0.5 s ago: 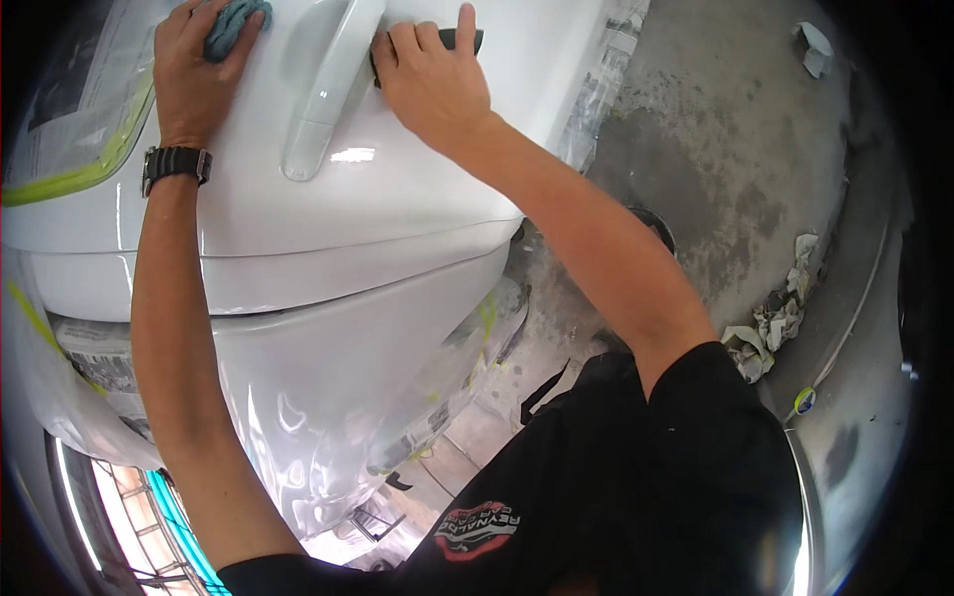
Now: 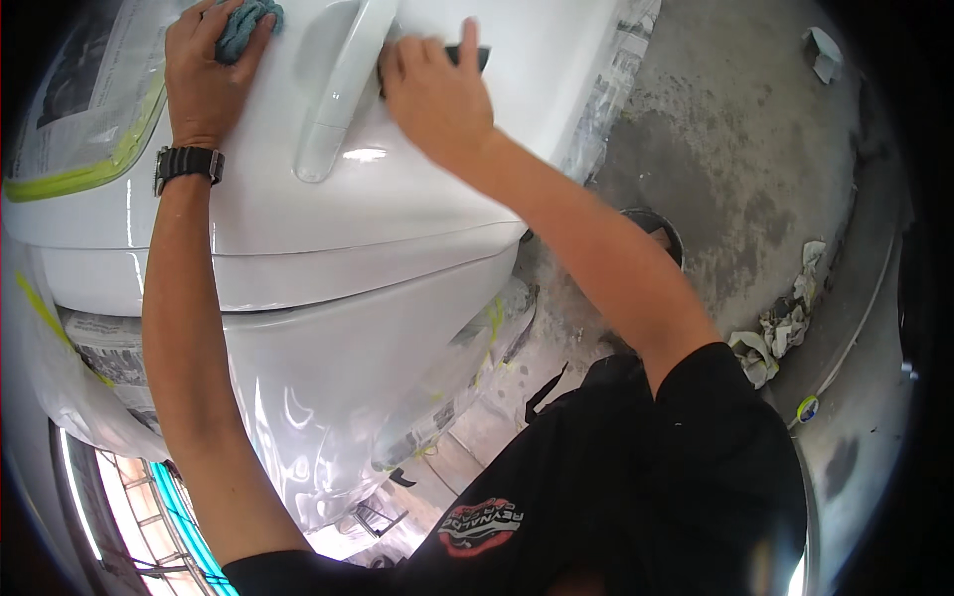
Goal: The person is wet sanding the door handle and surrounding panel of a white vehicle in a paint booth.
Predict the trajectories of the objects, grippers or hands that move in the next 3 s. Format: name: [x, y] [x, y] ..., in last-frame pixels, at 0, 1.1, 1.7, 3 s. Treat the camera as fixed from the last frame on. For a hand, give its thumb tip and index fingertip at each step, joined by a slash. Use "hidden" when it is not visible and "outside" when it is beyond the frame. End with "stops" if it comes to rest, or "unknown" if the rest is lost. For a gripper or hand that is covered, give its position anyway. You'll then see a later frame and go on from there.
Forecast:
black and yellow sanding block: [447, 58] [456, 59] [427, 76] [417, 92]
right hand: [400, 81]/[399, 52] [452, 77]/[409, 36] [421, 105]/[394, 53] [426, 106]/[401, 83]

